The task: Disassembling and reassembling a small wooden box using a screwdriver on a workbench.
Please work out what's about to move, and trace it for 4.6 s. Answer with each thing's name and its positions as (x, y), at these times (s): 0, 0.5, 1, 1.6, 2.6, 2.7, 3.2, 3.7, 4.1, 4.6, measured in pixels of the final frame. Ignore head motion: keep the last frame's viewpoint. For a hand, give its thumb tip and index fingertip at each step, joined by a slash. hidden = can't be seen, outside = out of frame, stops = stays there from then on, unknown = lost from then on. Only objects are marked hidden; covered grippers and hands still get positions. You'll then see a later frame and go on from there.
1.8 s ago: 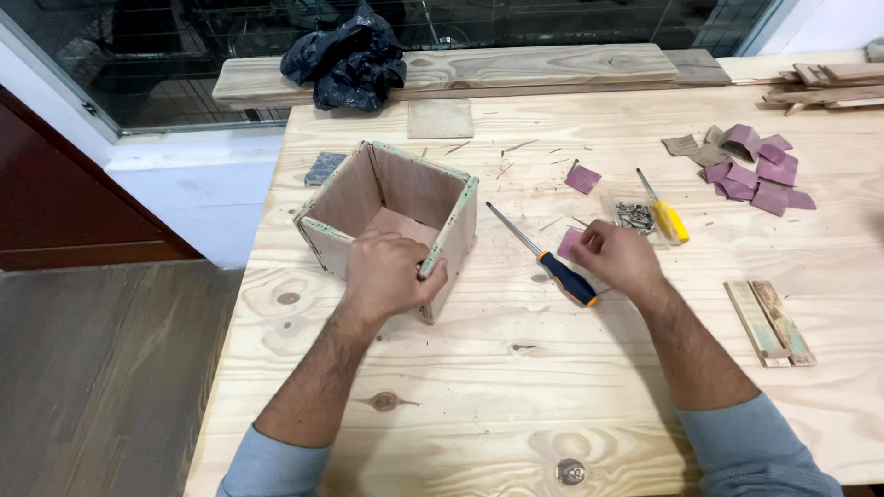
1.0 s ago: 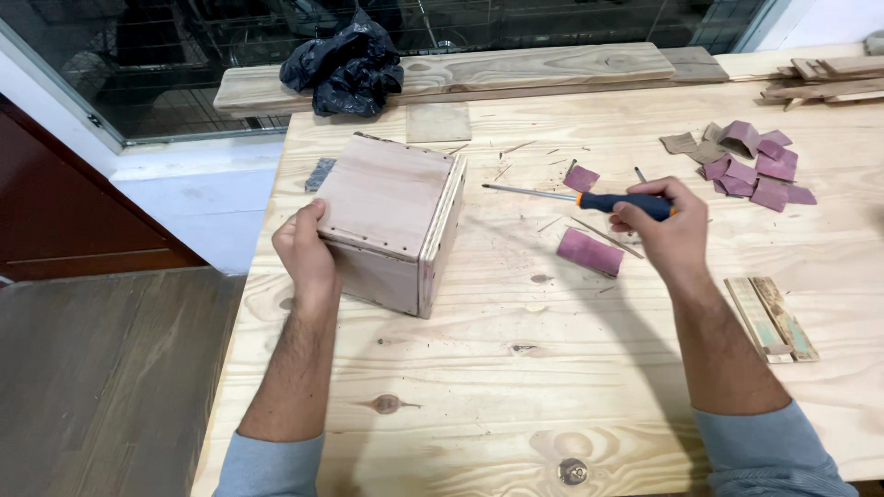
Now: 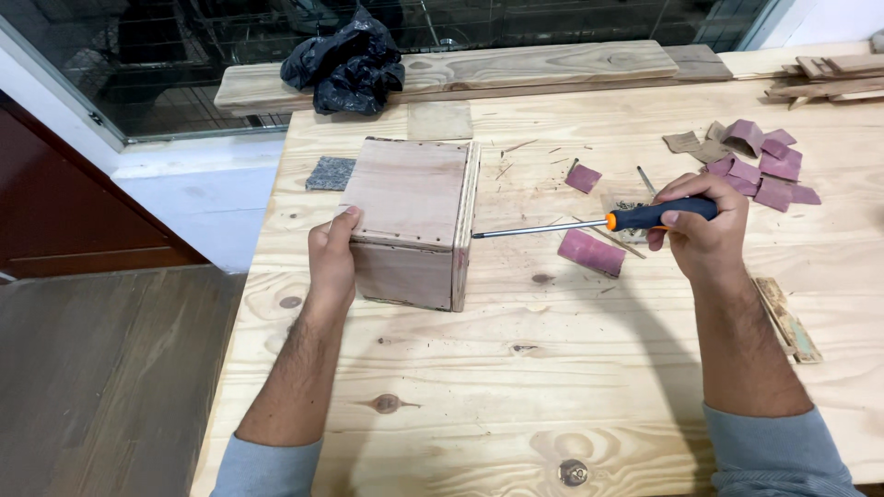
left hand: (353, 210)/(352, 237) (353, 209)/(353, 237) (354, 210)/(339, 242) (353, 210)/(342, 241) (353, 211)/(339, 241) (353, 210)/(342, 241) (352, 210)/(340, 241) (354, 209)/(336, 242) (350, 211)/(338, 242) (346, 212)/(330, 242)
right hand: (665, 218)/(667, 204) (669, 219)/(679, 204) (668, 203)/(671, 198) (668, 201)/(673, 201) (670, 190)/(666, 211) (667, 187)/(656, 210) (717, 181)/(663, 197) (713, 182)/(669, 182) (701, 173)/(667, 172) (678, 181)/(659, 203)

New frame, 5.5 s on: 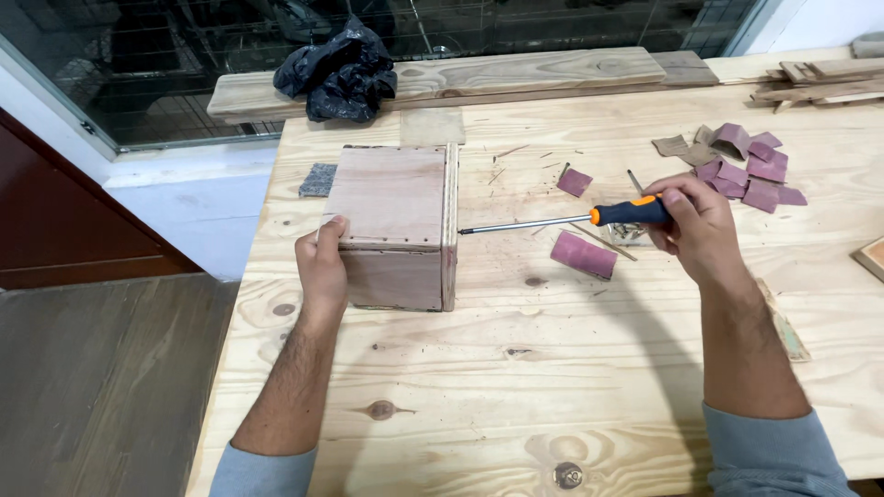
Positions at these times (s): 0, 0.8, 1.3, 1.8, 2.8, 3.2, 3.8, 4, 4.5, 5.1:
blue and orange screwdriver: (605, 215) (605, 215) (607, 210) (605, 217) (611, 195) stops
left hand: (337, 219)/(321, 250) (337, 221)/(319, 250) (337, 218)/(320, 248) (337, 219)/(319, 249) (342, 226)/(355, 209) (343, 226)/(351, 204) (341, 228)/(349, 203) (340, 227)/(352, 208) stops
right hand: (666, 189)/(648, 197) (673, 184)/(642, 191) (665, 215)/(658, 168) (660, 192)/(649, 197) (684, 181)/(673, 178) (685, 183)/(679, 180) (674, 194)/(680, 185) (667, 184)/(641, 190) (666, 179)/(658, 207) (677, 207)/(677, 184)

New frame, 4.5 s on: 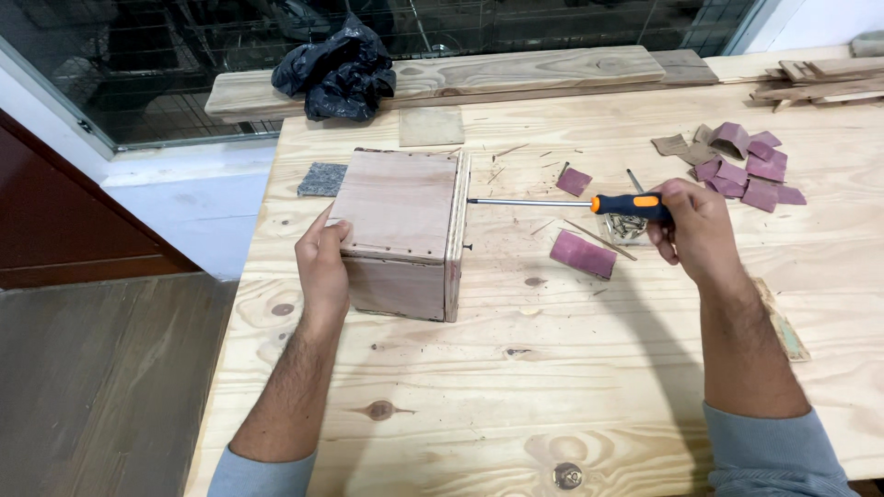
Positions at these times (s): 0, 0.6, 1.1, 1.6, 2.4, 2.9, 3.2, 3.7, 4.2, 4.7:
right hand: (667, 180)/(659, 208) (678, 208)/(678, 185) (670, 201)/(669, 178) (660, 197)/(659, 181) (651, 215)/(672, 169) (663, 201)/(666, 168) (665, 213)/(674, 192) (666, 211)/(679, 187) (679, 209)/(684, 196) (679, 203)/(678, 173)

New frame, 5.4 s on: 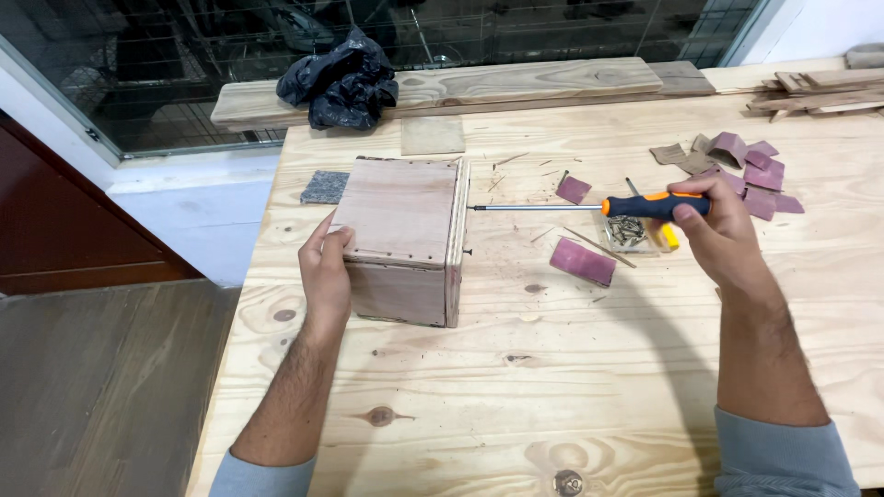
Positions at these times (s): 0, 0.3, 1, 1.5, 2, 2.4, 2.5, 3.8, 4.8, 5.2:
right hand: (680, 207)/(677, 191) (684, 194)/(665, 219) (680, 209)/(684, 180) (680, 203)/(666, 181) (688, 189)/(666, 205) (707, 195)/(679, 198) (697, 192)/(680, 198) (688, 182)/(666, 207) (663, 217)/(669, 190) (681, 200)/(679, 188)

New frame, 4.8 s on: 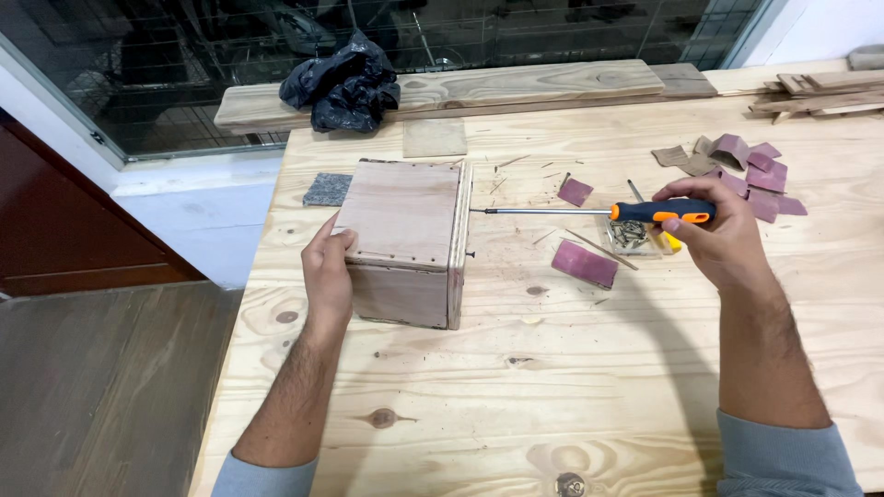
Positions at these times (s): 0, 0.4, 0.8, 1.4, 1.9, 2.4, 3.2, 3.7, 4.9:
blue and orange screwdriver: (624, 211) (627, 208) (612, 200) (612, 199) (611, 199) (611, 199) (610, 202) (604, 205) (603, 206)
right hand: (665, 218)/(670, 191) (682, 202)/(680, 190) (668, 196)/(668, 188) (667, 196)/(666, 190) (667, 197)/(664, 190) (667, 196)/(664, 191) (663, 212)/(669, 195) (667, 212)/(658, 198) (667, 190)/(649, 206)

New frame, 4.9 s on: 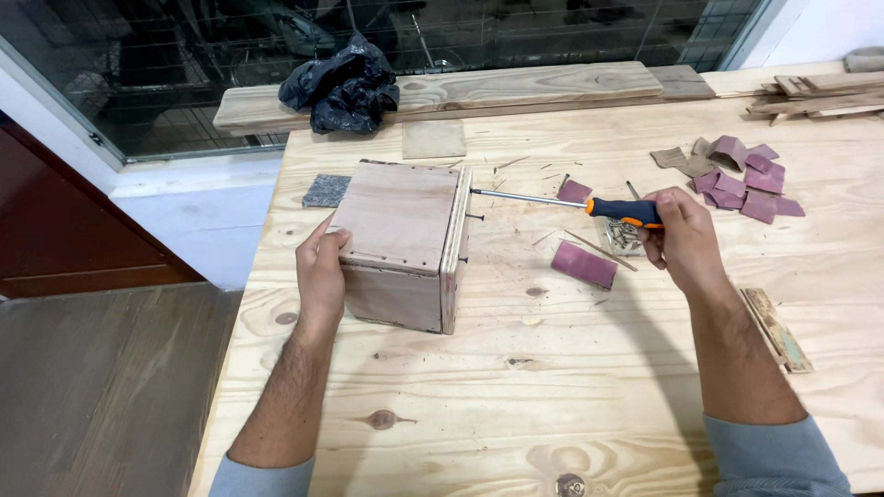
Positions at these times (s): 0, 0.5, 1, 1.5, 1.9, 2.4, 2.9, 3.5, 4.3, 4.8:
blue and orange screwdriver: (601, 207) (600, 207) (595, 212) (600, 209) (599, 209) (600, 204) (597, 210) (608, 204) (526, 255) (522, 256)
small dark screw: (474, 191) (473, 191) (473, 192) (474, 191) (474, 191) (474, 191) (474, 192) (477, 205) (477, 205) (483, 238)
right hand: (664, 191)/(646, 208) (663, 205)/(664, 180) (671, 192)/(645, 196) (661, 195)/(650, 192) (649, 207)/(656, 190) (667, 201)/(656, 180) (651, 214)/(653, 194) (651, 202)/(643, 201) (525, 259)/(526, 250) (475, 217)/(470, 230)

